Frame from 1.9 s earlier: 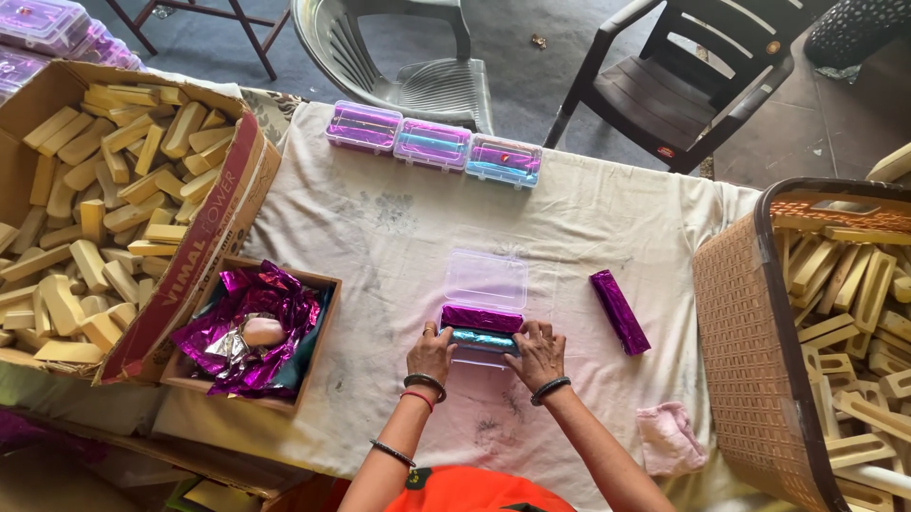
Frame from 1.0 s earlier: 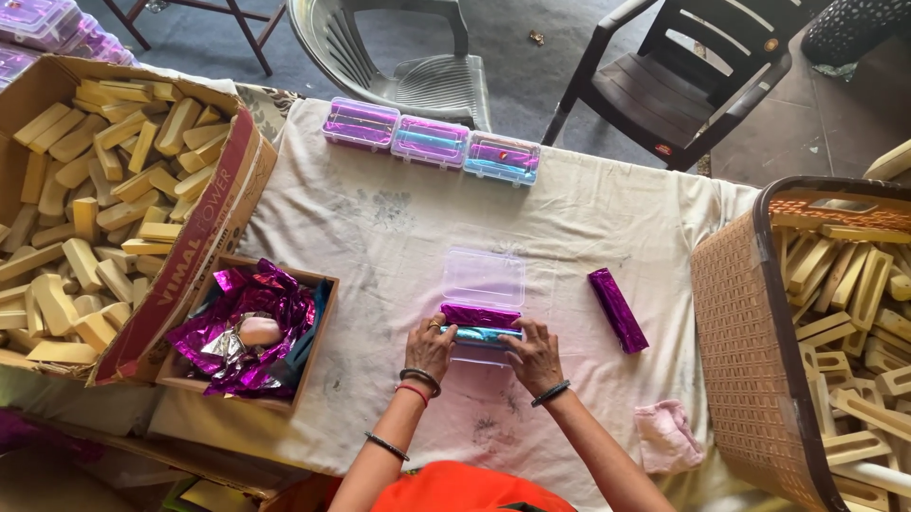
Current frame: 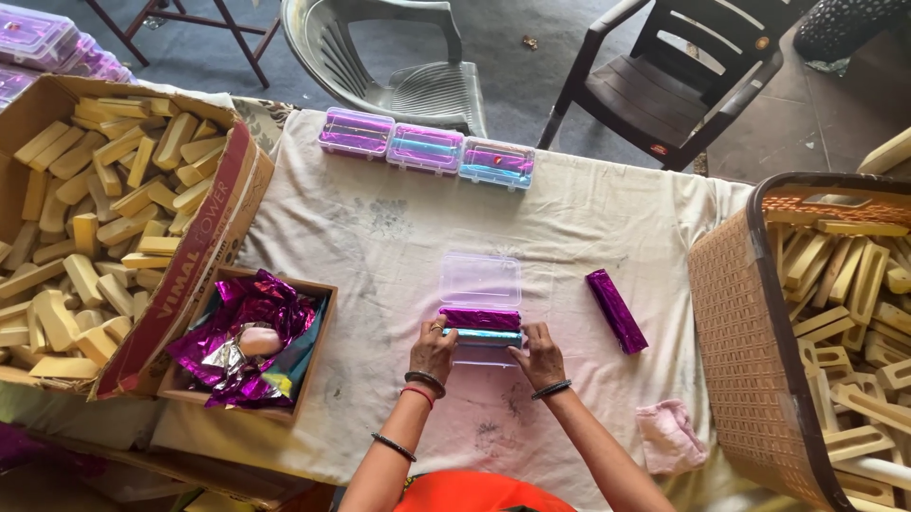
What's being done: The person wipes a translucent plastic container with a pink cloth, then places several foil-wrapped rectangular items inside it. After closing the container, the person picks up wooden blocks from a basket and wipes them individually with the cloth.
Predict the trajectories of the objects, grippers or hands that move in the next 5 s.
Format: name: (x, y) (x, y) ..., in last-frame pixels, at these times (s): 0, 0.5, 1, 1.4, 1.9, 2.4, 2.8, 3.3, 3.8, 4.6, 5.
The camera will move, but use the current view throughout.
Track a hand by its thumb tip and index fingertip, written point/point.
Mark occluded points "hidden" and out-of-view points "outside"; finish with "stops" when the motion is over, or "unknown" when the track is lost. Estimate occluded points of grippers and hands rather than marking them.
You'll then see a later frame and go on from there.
purple foil-wrapped block: (616, 311) (616, 311) (616, 311) (615, 310) (618, 305) (617, 302) (614, 302) (612, 305) (584, 313) (473, 335) (475, 345)
left hand: (453, 343)/(453, 335) (453, 347)/(451, 315) (453, 344)/(448, 314) (451, 343)/(447, 318) (453, 341)/(448, 319) (452, 341)/(448, 321) (451, 342)/(447, 322) (451, 343)/(447, 324) (433, 347)/(431, 326) (450, 369)/(445, 344) (452, 374)/(445, 353)
right hand: (508, 350)/(520, 326) (508, 347)/(524, 314) (525, 339)/(538, 326) (590, 327)/(624, 301) (596, 313)/(604, 306) (593, 312)/(609, 301) (604, 308)/(610, 304) (609, 308)/(613, 301) (582, 307)/(597, 281) (485, 346)/(470, 316) (485, 348)/(464, 330)

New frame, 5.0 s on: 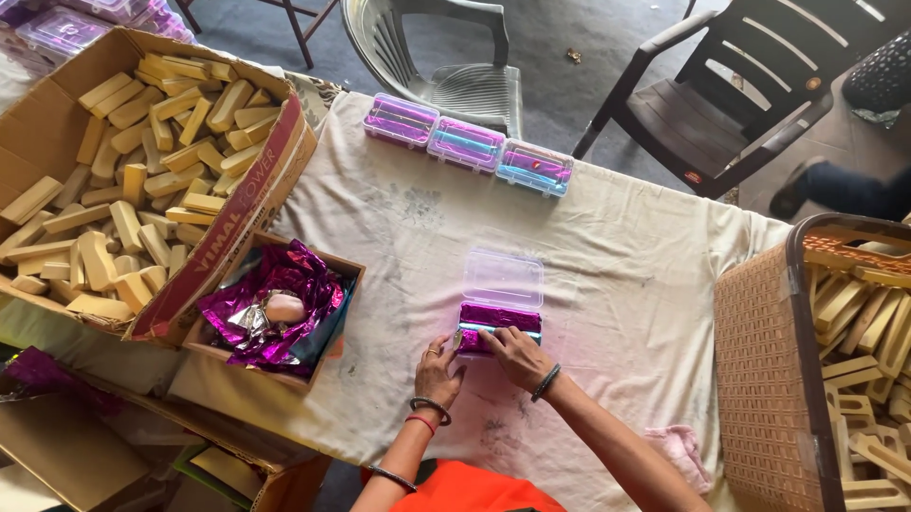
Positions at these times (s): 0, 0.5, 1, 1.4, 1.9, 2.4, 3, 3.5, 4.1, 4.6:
translucent plastic container: (503, 307) (503, 307) (503, 307) (503, 307) (503, 307) (503, 307) (500, 314) (500, 319) (498, 335) (504, 337)
left hand: (464, 370)/(460, 349) (460, 356)/(453, 335) (466, 358)/(470, 335) (468, 358)/(469, 335) (467, 353)/(468, 343) (481, 378)/(476, 344) (469, 365)/(459, 332) (453, 340)/(446, 320) (428, 325)/(447, 324) (461, 342)/(456, 332)
right hand: (500, 348)/(482, 328) (507, 351)/(486, 328) (508, 357)/(485, 335) (519, 367)/(499, 349) (519, 367)/(495, 350) (550, 378)/(548, 352) (541, 357)/(550, 341) (550, 334)/(552, 327) (515, 358)/(521, 334) (521, 363)/(543, 350)

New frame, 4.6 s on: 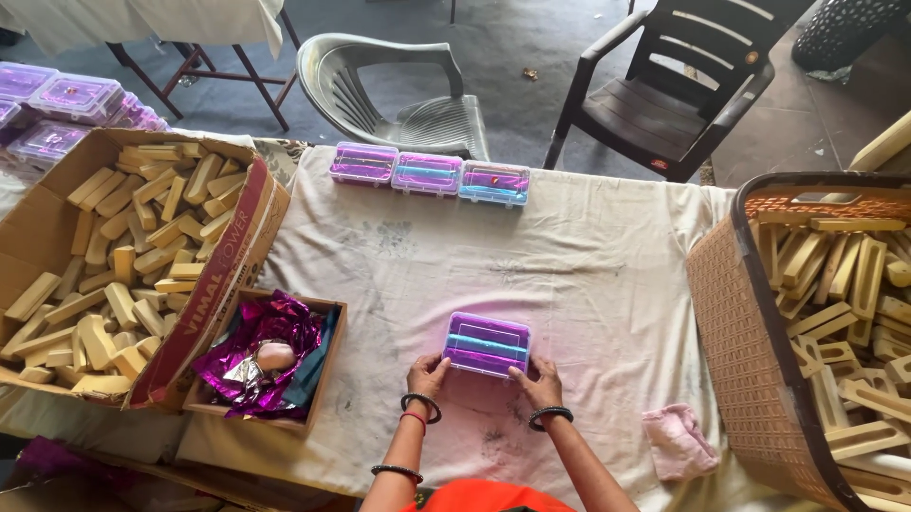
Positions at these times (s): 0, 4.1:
translucent plastic container: (487, 346) (554, 201)
right hand: (507, 368)/(529, 352) (644, 415)/(650, 398)

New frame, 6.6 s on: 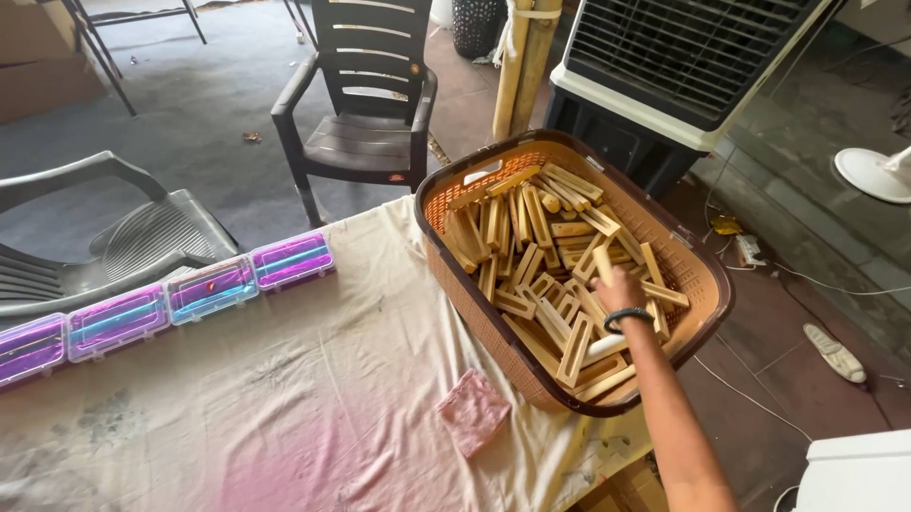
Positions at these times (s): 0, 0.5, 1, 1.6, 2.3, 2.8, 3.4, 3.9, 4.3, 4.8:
pink cloth: (473, 412) (473, 412) (473, 412) (473, 412) (464, 430) outside outside outside outside outside
slotted wooden block: hidden hidden (521, 316) outside outside outside outside outside outside outside
slotted wooden block: (605, 270) (560, 277) (493, 286) (335, 503) outside stops
right hand: (596, 281)/(602, 281) (584, 275)/(597, 250) (522, 338)/(508, 321) (334, 500)/(340, 472) (449, 454)/(442, 435) outside outside outside outside outside

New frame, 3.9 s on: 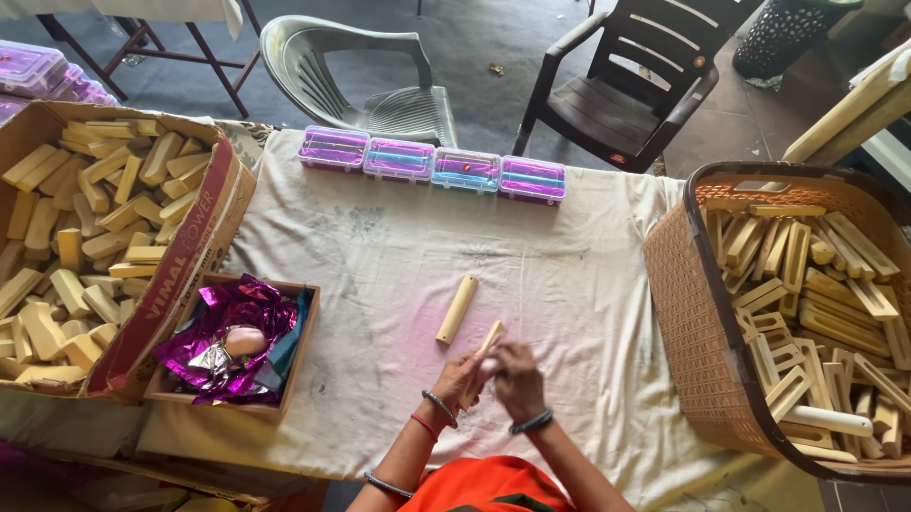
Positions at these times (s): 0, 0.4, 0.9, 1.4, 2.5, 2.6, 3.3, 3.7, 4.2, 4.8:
pink cloth: (491, 366) (462, 365) (456, 366) (459, 367) (452, 367) (467, 350) (461, 395) (482, 389) (478, 400) (467, 413)
slotted wooden block: (483, 356) (477, 349) (463, 348) (476, 340) (470, 343) (472, 354) (457, 345) (474, 347) (468, 354) (460, 352)
left hand: (481, 352)/(493, 358) (451, 338)/(476, 344) (432, 336)/(469, 334) (465, 339)/(478, 342) (453, 341)/(484, 339) (457, 342)/(480, 336) (442, 336)/(459, 327) (463, 338)/(482, 335) (460, 343)/(480, 354) (457, 338)/(470, 340)
right hand: (504, 365)/(494, 354) (473, 382)/(469, 361) (453, 385)/(446, 364) (464, 390)/(449, 375) (456, 379)/(451, 354) (464, 352)/(459, 335) (464, 404)/(453, 381) (483, 381)/(489, 362) (473, 373)/(474, 373) (460, 397)/(456, 392)

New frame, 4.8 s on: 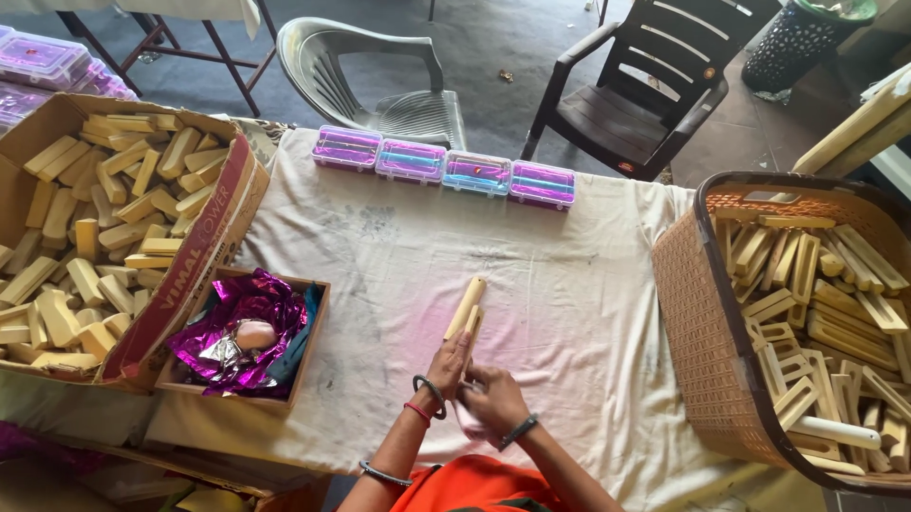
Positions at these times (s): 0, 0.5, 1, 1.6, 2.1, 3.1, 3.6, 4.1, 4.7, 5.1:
pink cloth: (471, 407) (489, 352) (467, 392) (457, 393) (468, 384) (540, 399) (494, 355) (493, 356) (498, 345) (503, 344)
slotted wooden block: (467, 346) (475, 368) (461, 335) (443, 318) (421, 314) (430, 289) stops
slotted wooden block: (465, 309) (465, 309) (465, 309) (465, 309) (465, 309) (471, 318) (506, 318) (500, 311) (503, 294) (489, 304)
left hand: (464, 332)/(477, 335) (465, 332)/(492, 343) (451, 323)/(468, 319) (447, 312)/(455, 302) (427, 307)/(430, 302) (463, 335)/(463, 326) (484, 329)/(493, 320) (475, 323)/(485, 308) (483, 314)/(490, 298) (473, 311)/(486, 299)
right hand: (466, 389)/(462, 384) (493, 329)/(499, 327) (460, 375)/(463, 373) (448, 364)/(453, 364) (462, 367)/(471, 365) (541, 379)/(541, 381) (497, 334)/(504, 333) (487, 348)/(495, 341) (494, 330)/(501, 327) (507, 338)/(511, 334)

